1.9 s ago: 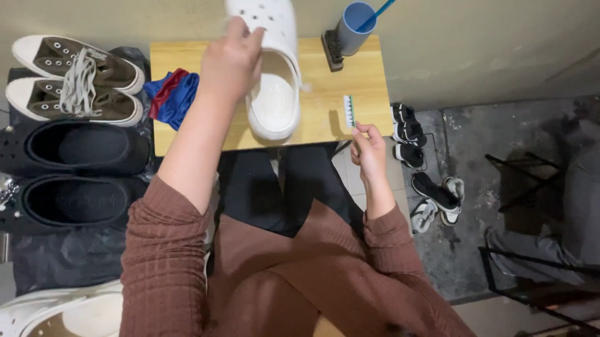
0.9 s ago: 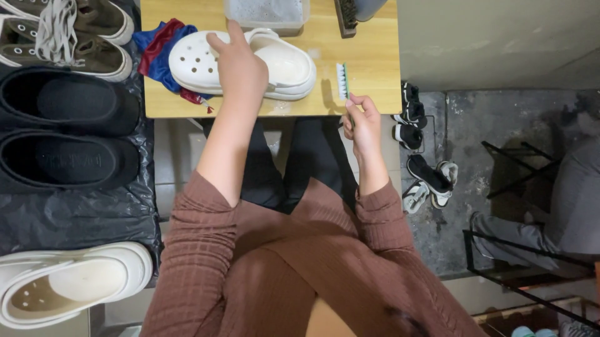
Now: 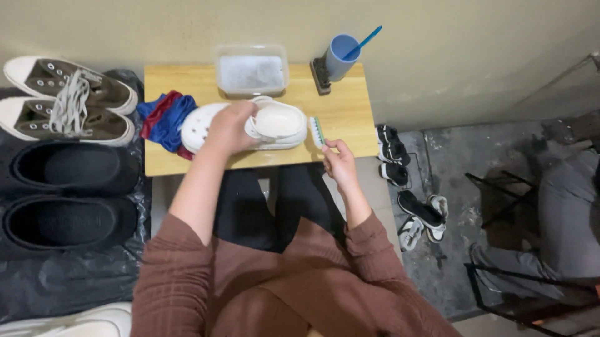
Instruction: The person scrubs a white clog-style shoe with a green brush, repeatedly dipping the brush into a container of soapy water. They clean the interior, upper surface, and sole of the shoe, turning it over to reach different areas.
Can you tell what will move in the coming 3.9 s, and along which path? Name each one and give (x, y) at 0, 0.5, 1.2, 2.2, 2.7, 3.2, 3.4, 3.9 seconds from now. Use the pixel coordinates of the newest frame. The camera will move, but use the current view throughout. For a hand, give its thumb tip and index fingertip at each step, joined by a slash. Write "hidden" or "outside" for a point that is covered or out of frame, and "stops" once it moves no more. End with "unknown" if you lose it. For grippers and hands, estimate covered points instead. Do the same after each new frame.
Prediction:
white clog shoe: (244, 126) (257, 132) (253, 136) (257, 138) (259, 137) (261, 141) stops
green scrub brush: (321, 139) (306, 133) (282, 81) (297, 130) (290, 132) (285, 140) stops
left hand: (263, 141)/(257, 115) (267, 153)/(266, 114) (276, 143)/(262, 108) (277, 151)/(262, 112) (280, 151)/(264, 112) (281, 159)/(265, 119) stops
right hand: (325, 147)/(325, 144) (312, 146)/(311, 135) (285, 91)/(289, 84) (307, 131)/(304, 126) (299, 131)/(298, 127) (286, 139)/(288, 139) (264, 147)/(261, 146) (294, 139)/(293, 140)

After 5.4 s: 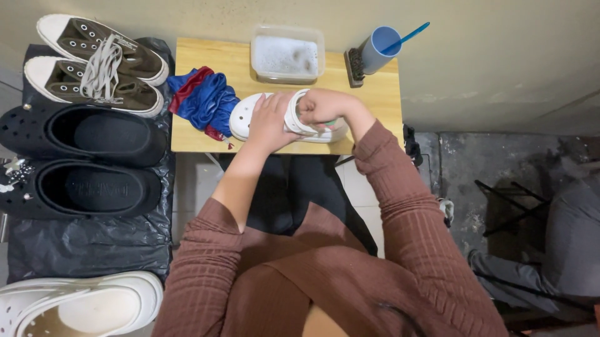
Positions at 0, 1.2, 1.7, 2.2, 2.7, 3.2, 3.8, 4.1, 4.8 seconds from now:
green scrub brush: hidden (327, 122) (316, 103) (311, 101) (298, 107) (337, 121) (329, 109) (309, 108) (327, 110)
left hand: (303, 139)/(295, 94) (301, 142)/(292, 95) (300, 146)/(293, 99) (301, 144)/(287, 99) stops
right hand: (303, 120)/(308, 122) (350, 124)/(343, 125) (325, 103)/(330, 98) (317, 113)/(314, 107) (304, 122)/(302, 116) (345, 127)/(346, 125) (341, 109)/(343, 109) (323, 111)/(320, 113) (342, 111)/(345, 111)

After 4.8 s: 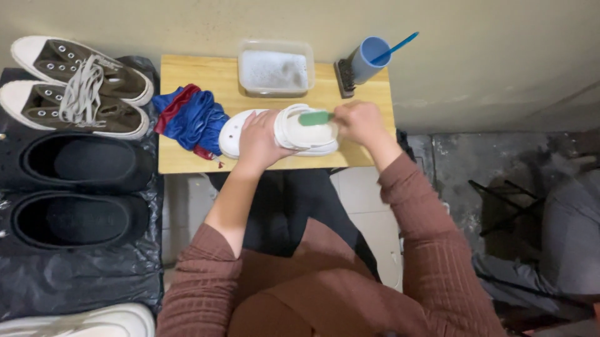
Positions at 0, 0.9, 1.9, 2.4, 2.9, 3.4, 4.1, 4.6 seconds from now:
green scrub brush: (322, 118) (322, 131) (310, 141) (310, 140) (304, 140) (317, 140) (336, 140) (350, 133)
right hand: (336, 119)/(339, 119) (335, 130)/(336, 131) (317, 139)/(325, 137) (319, 136)/(322, 138) (308, 134)/(315, 137) (285, 136)/(291, 137) (349, 144)/(352, 149) (351, 143)/(353, 147)

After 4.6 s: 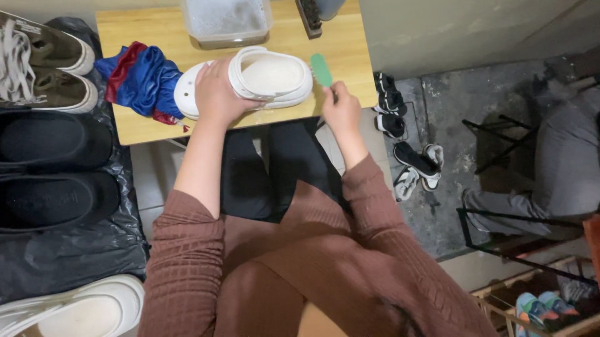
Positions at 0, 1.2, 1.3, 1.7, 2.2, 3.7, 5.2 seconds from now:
green scrub brush: (324, 78) (302, 91) (291, 106) (291, 104) (334, 83) (302, 77) (267, 82)
right hand: (327, 88)/(330, 93) (296, 105)/(300, 109) (287, 119)/(293, 115) (288, 120)/(291, 121) (332, 93)/(335, 96) (310, 79)/(321, 85) (280, 83)/(279, 82)

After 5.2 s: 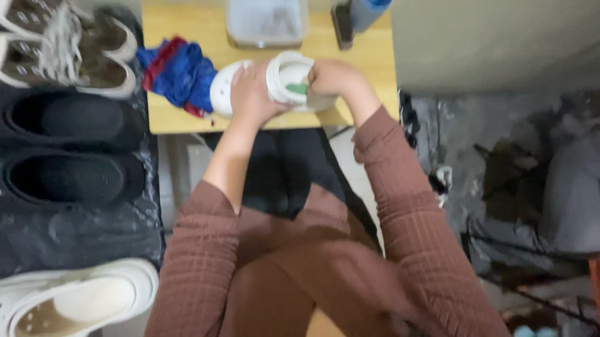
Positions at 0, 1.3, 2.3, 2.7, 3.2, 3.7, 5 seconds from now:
white clog shoe: (272, 85) (276, 101) (268, 97) stops
green scrub brush: (302, 90) (317, 95) (328, 88) (294, 91) (288, 94) (323, 65) (331, 96)
left hand: (294, 106)/(276, 62) (295, 125)/(276, 78) (289, 122)/(269, 77) stops
right hand: (314, 92)/(312, 91) (326, 95)/(327, 94) (342, 89)/(345, 92) (298, 94)/(306, 92) (289, 97)/(301, 88) (329, 82)/(332, 68) (330, 109)/(331, 110)

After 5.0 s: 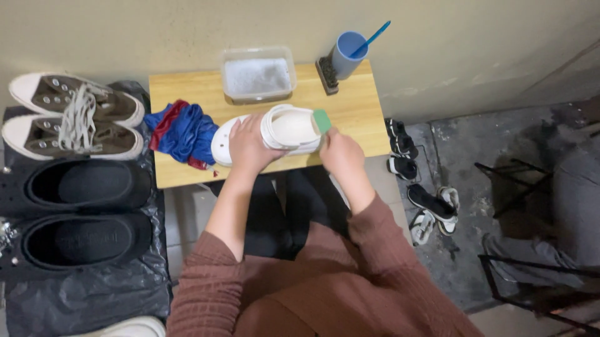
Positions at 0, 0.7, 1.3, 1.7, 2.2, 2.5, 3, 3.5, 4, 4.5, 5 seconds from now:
green scrub brush: (324, 128) (288, 146) (320, 157) (322, 147) (331, 138) (332, 132) (334, 127) (310, 155) (319, 150) (330, 123) (327, 118)
right hand: (325, 140)/(326, 140) (291, 160)/(291, 158) (321, 173)/(324, 170) (323, 165)/(325, 162) (328, 153)/(327, 152) (329, 144)/(329, 143) (332, 135)/(334, 136) (304, 169)/(309, 165) (312, 162)/(317, 161) (332, 134)/(333, 131) (331, 125)/(330, 127)

